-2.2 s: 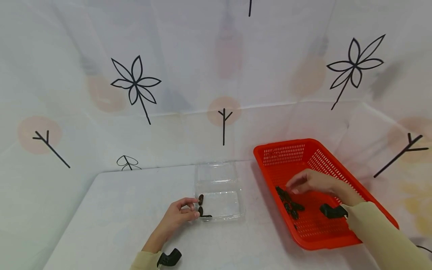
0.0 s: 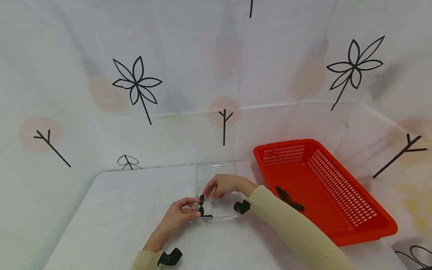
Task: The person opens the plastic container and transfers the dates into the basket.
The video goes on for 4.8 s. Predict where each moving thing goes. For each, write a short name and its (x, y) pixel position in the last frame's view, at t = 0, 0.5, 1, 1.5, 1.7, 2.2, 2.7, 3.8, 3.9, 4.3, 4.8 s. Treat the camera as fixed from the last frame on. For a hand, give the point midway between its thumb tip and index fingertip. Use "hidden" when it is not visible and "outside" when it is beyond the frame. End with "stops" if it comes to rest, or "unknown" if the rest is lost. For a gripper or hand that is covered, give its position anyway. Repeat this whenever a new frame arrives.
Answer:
dark brown date: (202, 200) (203, 204) (205, 211) (205, 212) (205, 211) (211, 203) (222, 192) (282, 183) (286, 185) (294, 191) (291, 195)
right hand: (214, 198) (211, 204) (211, 212) (212, 213) (212, 212) (215, 203) (226, 192) (288, 183) (292, 185) (300, 192) (301, 188)

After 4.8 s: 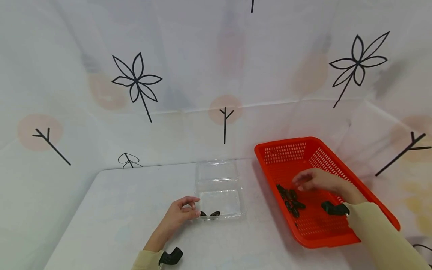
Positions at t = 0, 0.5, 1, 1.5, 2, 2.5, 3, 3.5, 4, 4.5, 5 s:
dark brown date: (215, 214) (215, 214) (215, 214) (215, 214) (215, 214) (215, 213) (219, 213) (221, 200) (246, 181) (286, 178) (299, 185)
right hand: (303, 187) (285, 175) (253, 176) (229, 193) (223, 206) (222, 214) (222, 213) (225, 199) (252, 180) (292, 178) (306, 185)

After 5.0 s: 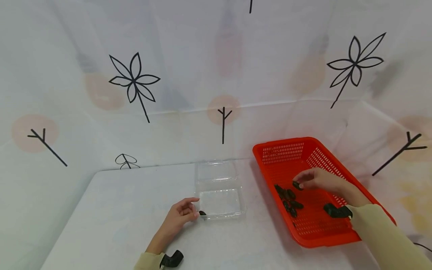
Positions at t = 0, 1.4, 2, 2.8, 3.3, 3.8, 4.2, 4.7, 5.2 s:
dark brown date: (297, 185) (300, 201) stops
dark brown date: (202, 213) (202, 213) (202, 213) (202, 213) (203, 214) (206, 213) (207, 213) (213, 205) (234, 188)
right hand: (303, 184) (297, 178) (256, 179) (220, 200) (212, 214) (213, 216) (213, 214) (219, 205) (240, 188)

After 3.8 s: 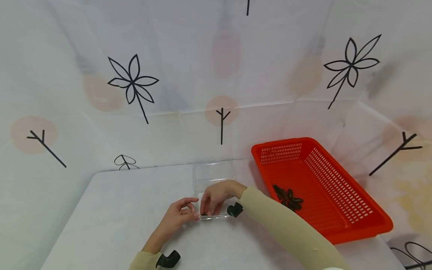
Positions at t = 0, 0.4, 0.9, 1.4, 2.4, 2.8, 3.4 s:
dark brown date: (205, 214) (205, 213) (212, 205) (232, 188) (297, 183) (299, 188) (298, 196)
right hand: (211, 216) (211, 214) (217, 205) (238, 188) (305, 183) (305, 189) (306, 191)

